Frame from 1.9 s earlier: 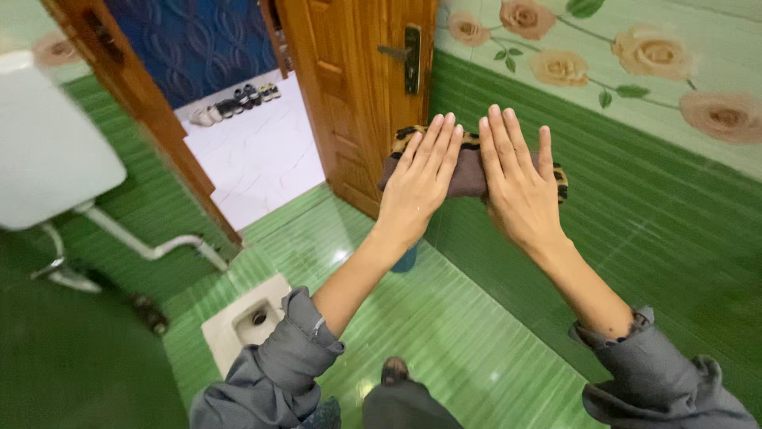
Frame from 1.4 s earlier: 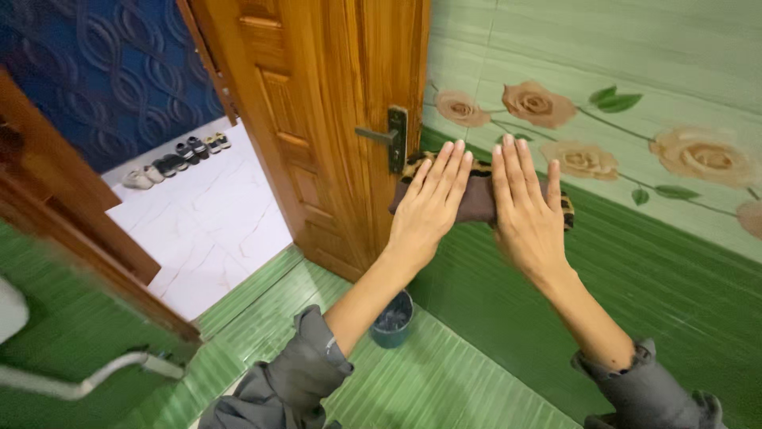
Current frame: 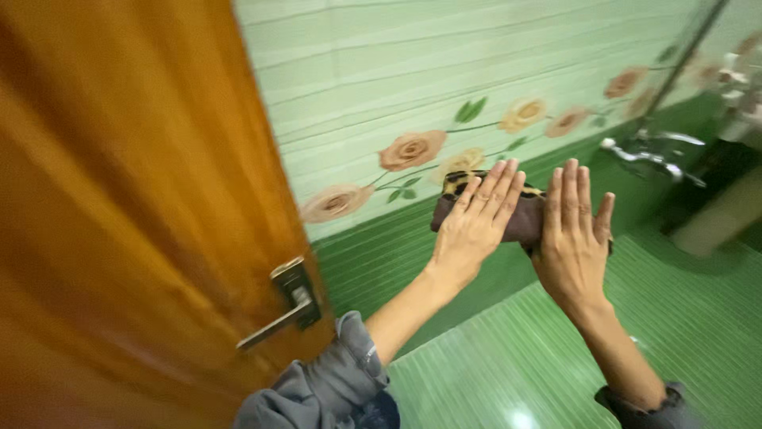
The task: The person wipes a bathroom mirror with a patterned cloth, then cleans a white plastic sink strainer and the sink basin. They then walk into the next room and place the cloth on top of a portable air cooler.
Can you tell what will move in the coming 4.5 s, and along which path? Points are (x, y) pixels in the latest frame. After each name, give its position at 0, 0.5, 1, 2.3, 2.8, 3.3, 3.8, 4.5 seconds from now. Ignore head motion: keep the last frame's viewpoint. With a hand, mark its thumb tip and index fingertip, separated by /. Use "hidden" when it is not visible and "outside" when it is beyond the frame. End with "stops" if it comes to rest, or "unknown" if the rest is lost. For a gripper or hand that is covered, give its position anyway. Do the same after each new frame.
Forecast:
brown and leopard-print cloth: (524, 214) (563, 256) (530, 376) outside outside outside outside outside
left hand: (493, 216)/(518, 170) (526, 244)/(562, 201) (498, 338)/(542, 311) outside outside outside unknown
right hand: (541, 228)/(560, 171) (582, 279)/(619, 219) (542, 405)/(602, 362) outside outside outside unknown

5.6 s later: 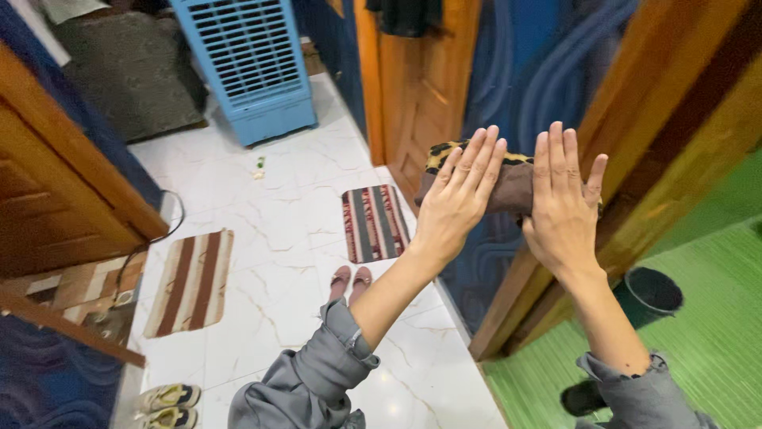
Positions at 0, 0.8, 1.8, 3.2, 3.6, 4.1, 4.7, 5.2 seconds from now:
brown and leopard-print cloth: (511, 185) (296, 83) (167, 37) outside outside outside outside outside
left hand: (481, 188)/(497, 140) (276, 93)/(270, 50) (152, 44)/(141, 12) outside outside outside outside outside
right hand: (540, 205)/(544, 136) (319, 96)/(303, 44) (192, 54)/(168, 11) outside outside outside outside outside

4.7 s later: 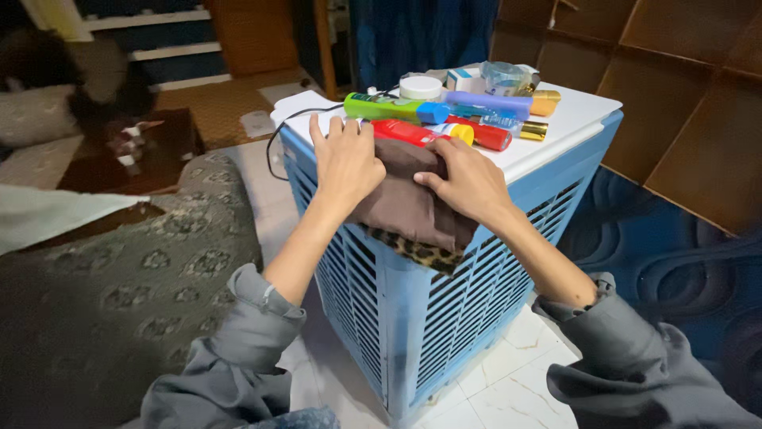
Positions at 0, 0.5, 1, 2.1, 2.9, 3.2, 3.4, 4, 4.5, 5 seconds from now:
green shampoo bottle with blue cap: (396, 110) (396, 110) (396, 110) (396, 110) (396, 110) (405, 109) (406, 110) (397, 84) (424, 96) (574, 216)
left hand: (369, 156)/(364, 137) (390, 155)/(389, 121) (396, 156)/(403, 132) (400, 157)/(400, 147) (389, 105)/(401, 84) (405, 123)/(410, 103) (402, 126)/(410, 103) (387, 100)/(401, 66) (418, 103)/(429, 52) (548, 202)/(590, 146)
right hand: (417, 179)/(432, 150) (423, 174)/(437, 143) (398, 182)/(411, 167) (405, 184)/(419, 160) (419, 118)/(420, 79) (416, 124)/(434, 97) (419, 126)/(437, 105) (419, 98)/(412, 61) (460, 125)/(448, 65) (639, 281)/(660, 181)

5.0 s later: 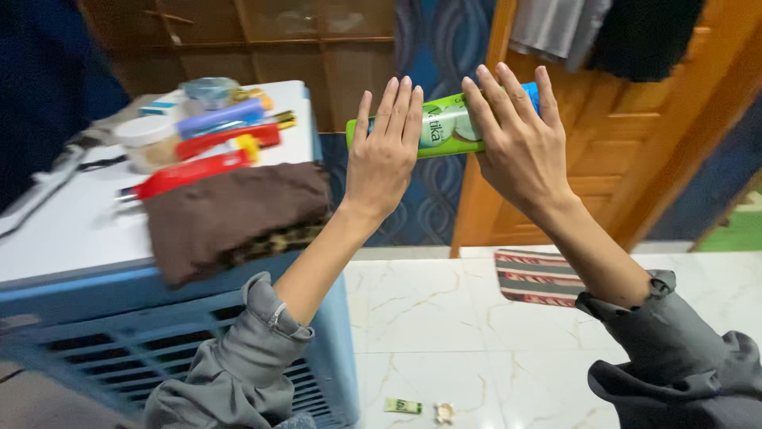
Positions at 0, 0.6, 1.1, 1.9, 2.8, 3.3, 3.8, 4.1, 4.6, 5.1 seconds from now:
green shampoo bottle with blue cap: (443, 124) (612, 131) (703, 137) outside outside outside outside outside outside outside
left hand: (407, 133)/(416, 85) (572, 140)/(595, 97) (674, 150)/(697, 102) outside outside outside outside outside outside outside
right hand: (478, 136)/(468, 81) (643, 155)/(644, 95) (719, 167)/(741, 108) outside outside outside outside outside outside outside

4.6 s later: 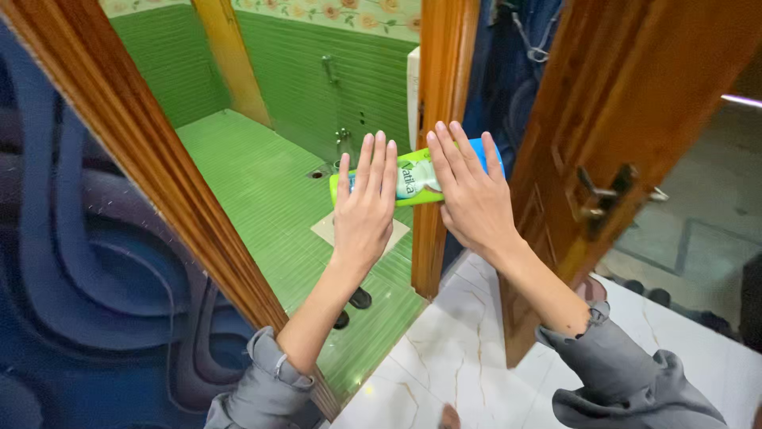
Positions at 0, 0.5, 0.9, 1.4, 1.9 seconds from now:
green shampoo bottle with blue cap: (417, 176) (376, 97) (343, 79) (286, 59) (268, 60)
left hand: (375, 191)/(388, 142) (348, 118)/(351, 76) (322, 97)/(321, 60) (266, 79)/(264, 43) (250, 76)/(247, 43)
right hand: (450, 192)/(434, 133) (403, 107)/(383, 62) (368, 88)/(346, 49) (303, 64)/(287, 33) (290, 70)/(268, 36)

